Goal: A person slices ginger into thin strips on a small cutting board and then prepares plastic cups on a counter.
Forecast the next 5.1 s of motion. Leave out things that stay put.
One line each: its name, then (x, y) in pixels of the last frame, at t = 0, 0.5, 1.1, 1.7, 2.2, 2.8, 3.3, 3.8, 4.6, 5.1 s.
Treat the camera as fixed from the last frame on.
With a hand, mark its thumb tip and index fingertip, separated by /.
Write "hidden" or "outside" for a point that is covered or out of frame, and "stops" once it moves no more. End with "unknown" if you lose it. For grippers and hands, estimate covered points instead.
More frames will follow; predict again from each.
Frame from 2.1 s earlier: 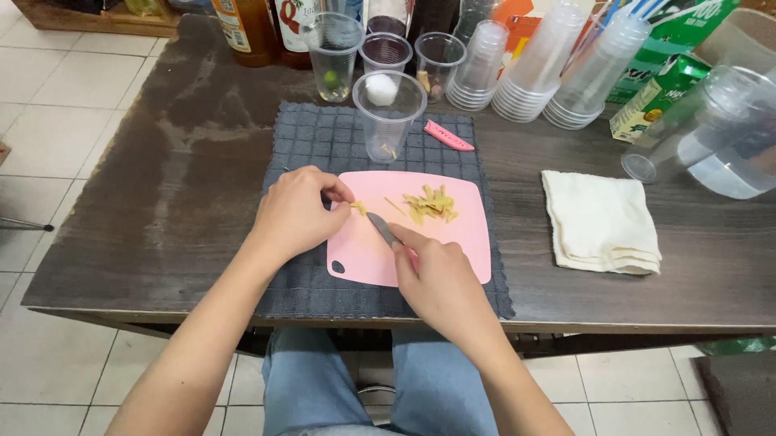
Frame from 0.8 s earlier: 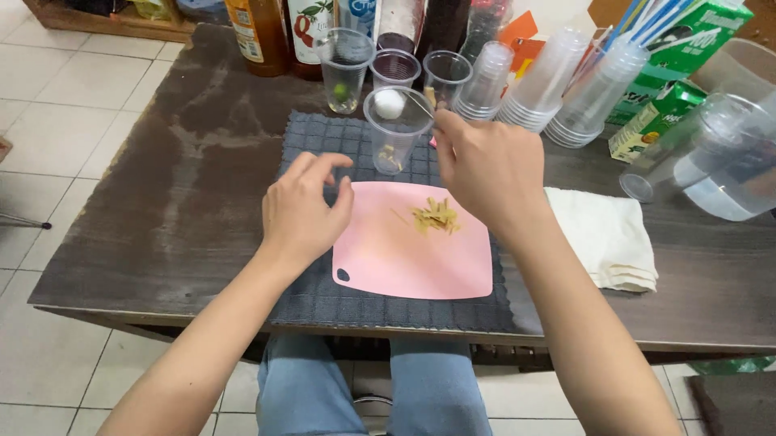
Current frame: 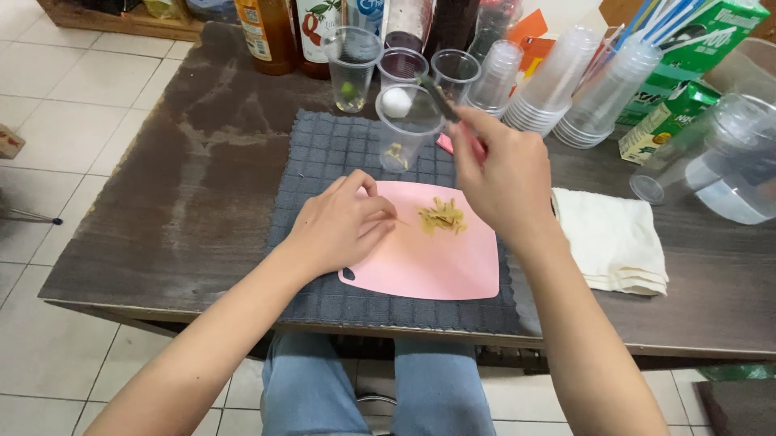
small knife with pink handle: (453, 116) (455, 115) (408, 233) (400, 232) (404, 232) (400, 233) (394, 232) (393, 230) (399, 235) (397, 238)
thin ginger strip: (401, 222) (396, 220) (379, 213) stops
left hand: (391, 228)/(391, 218) (382, 223)/(376, 225) (367, 206)/(365, 210) (376, 215)/(373, 216) (374, 215)/(373, 215) (373, 217)/(370, 215) (373, 216)/(368, 216) (373, 218)/(368, 217) (369, 222)/(368, 220) (365, 214)/(372, 214)
right hand: (455, 142)/(453, 126) (455, 142)/(454, 123) (424, 255)/(420, 237) (412, 259)/(412, 237) (418, 262)/(419, 237) (412, 266)/(412, 239) (409, 263)/(406, 237) (412, 264)/(407, 233) (412, 261)/(412, 236) (409, 264)/(409, 240)

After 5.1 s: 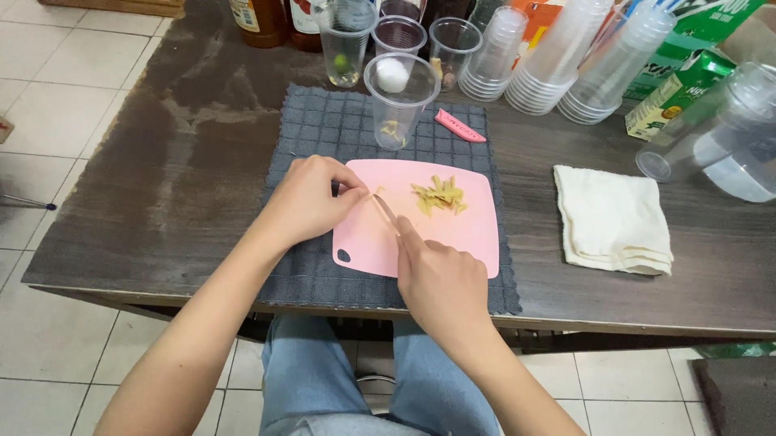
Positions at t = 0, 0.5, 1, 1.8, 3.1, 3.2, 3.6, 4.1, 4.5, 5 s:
small knife with pink handle: (392, 219) (389, 214) (386, 216) (396, 217) (419, 225) (419, 226) (417, 224) (427, 210) (466, 97) (436, 98)
thin ginger strip: (373, 193) (374, 190) (374, 194) (372, 193) (377, 199) (377, 200) (381, 201) (391, 181) (442, 63) hidden
left hand: (359, 195)/(366, 195) (365, 200)/(367, 196) (366, 206)/(365, 204) (361, 201)/(362, 199) (369, 199)/(371, 193) (368, 199)/(372, 194) (365, 198)/(374, 196) (358, 191)/(373, 164) (357, 192)/(368, 170) (355, 192)/(364, 175)
right hand: (405, 247)/(405, 222) (405, 245)/(403, 219) (407, 256)/(402, 223) (407, 235)/(406, 219) (426, 233)/(417, 217) (425, 231)/(414, 215) (428, 227)/(418, 211) (442, 220)/(431, 203) (467, 118)/(461, 94) (459, 126)/(443, 108)

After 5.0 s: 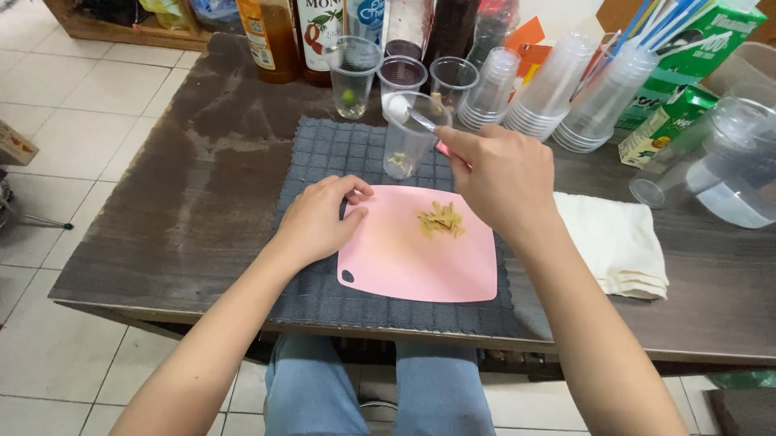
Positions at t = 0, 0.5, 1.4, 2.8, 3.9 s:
small knife with pink handle: (434, 130) (446, 131) (450, 133) (505, 166) (504, 164)
left hand: (360, 215)/(368, 200) (361, 215)/(369, 202) (362, 216)/(369, 200) (424, 137)/(362, 61) (412, 217)/(410, 219)
right hand: (456, 155)/(441, 138) (462, 157)/(447, 134) (453, 156)/(447, 125) (496, 170)/(506, 143) (501, 171)/(503, 148)

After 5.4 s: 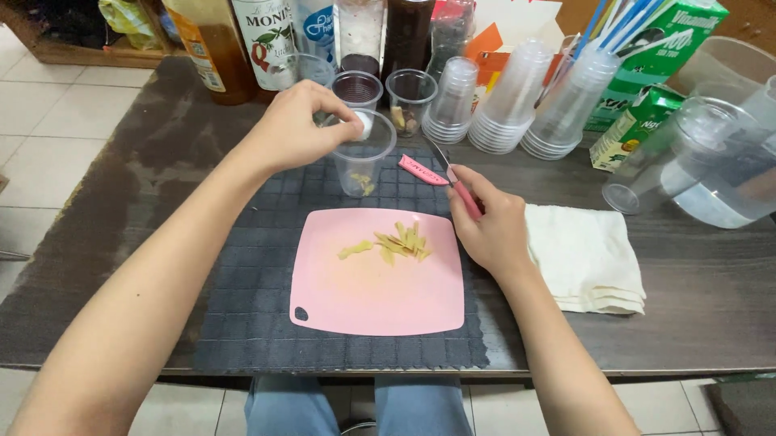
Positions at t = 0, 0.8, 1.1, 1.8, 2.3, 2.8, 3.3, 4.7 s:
small knife with pink handle: (455, 179) (448, 186) (447, 186) (451, 195) (365, 263) (367, 256) (357, 250) (356, 247)
clear plastic cup with ginger bits: (361, 153) (344, 165) (369, 156) (364, 161) stops
small bunch of chopped ginger: (361, 182) (368, 185) (372, 193) (364, 195) stops
left hand: (358, 127)/(360, 133) (349, 200)/(350, 167) (351, 173)/(346, 170) (338, 248)/(340, 249) (344, 253)/(347, 249) (351, 251)/(340, 259) (343, 246)/(331, 255) (339, 242)/(341, 249)
right hand: (454, 192)/(452, 171) (448, 198)/(445, 173) (448, 200)/(445, 175) (454, 211)/(449, 189) (386, 294)/(363, 255) (382, 303)/(375, 258) (379, 299)/(367, 251) (380, 309)/(363, 251)

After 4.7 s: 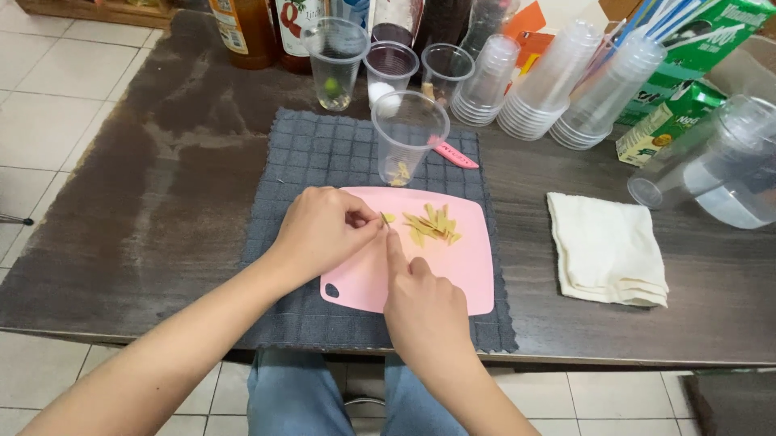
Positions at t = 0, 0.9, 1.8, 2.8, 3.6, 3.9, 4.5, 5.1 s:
small knife with pink handle: (388, 226) (401, 237) (377, 236) (377, 245) (377, 242) (396, 239) (380, 263) (375, 256)
flat ginger slice: (384, 219) (375, 226) (376, 226) (370, 231) (358, 236) (355, 255) (360, 243) (364, 244)
left hand: (373, 221)/(374, 228) (358, 205)/(362, 226) (359, 229)/(365, 236) (355, 230)/(355, 238) (342, 244)/(348, 252) (337, 253)/(344, 257) (345, 243)/(348, 245) (351, 244)/(352, 244)
right hand: (411, 290)/(395, 231) (424, 295)/(408, 237) (402, 301)/(385, 240) (399, 300)/(384, 245) (405, 298)/(384, 239) (416, 279)/(396, 231) (411, 304)/(390, 263) (398, 303)/(383, 257)

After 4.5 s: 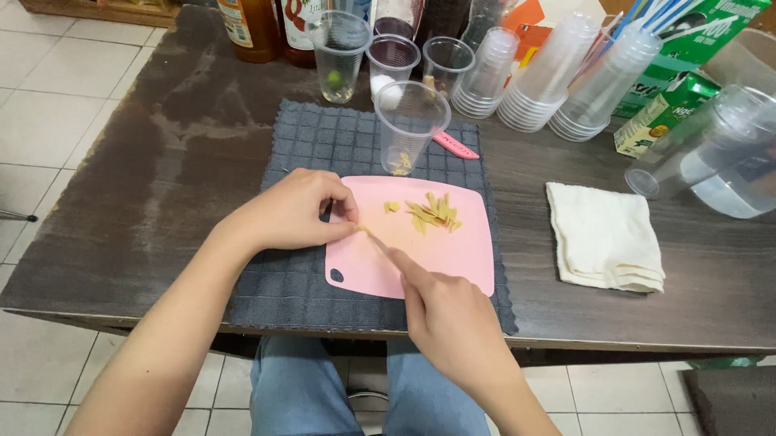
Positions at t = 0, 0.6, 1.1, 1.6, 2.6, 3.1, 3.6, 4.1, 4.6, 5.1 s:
small knife with pink handle: (382, 247) (377, 241) (376, 245) (411, 245) (393, 242) (396, 242) (402, 246) stops
left hand: (348, 229)/(351, 231) (354, 229)/(354, 230) (345, 229)/(347, 239) (361, 229)/(375, 224) (356, 242)/(367, 237) (363, 244)/(365, 236) (366, 243)/(368, 236) (358, 238)/(370, 227) (362, 239)/(367, 236) (366, 235)/(365, 232)
right hand: (412, 285)/(392, 248) (399, 286)/(385, 243) (406, 307)/(388, 250) (429, 275)/(412, 239) (420, 257)/(404, 241) (418, 257)/(403, 241) (424, 261)/(411, 243) (435, 266)/(421, 245) stops

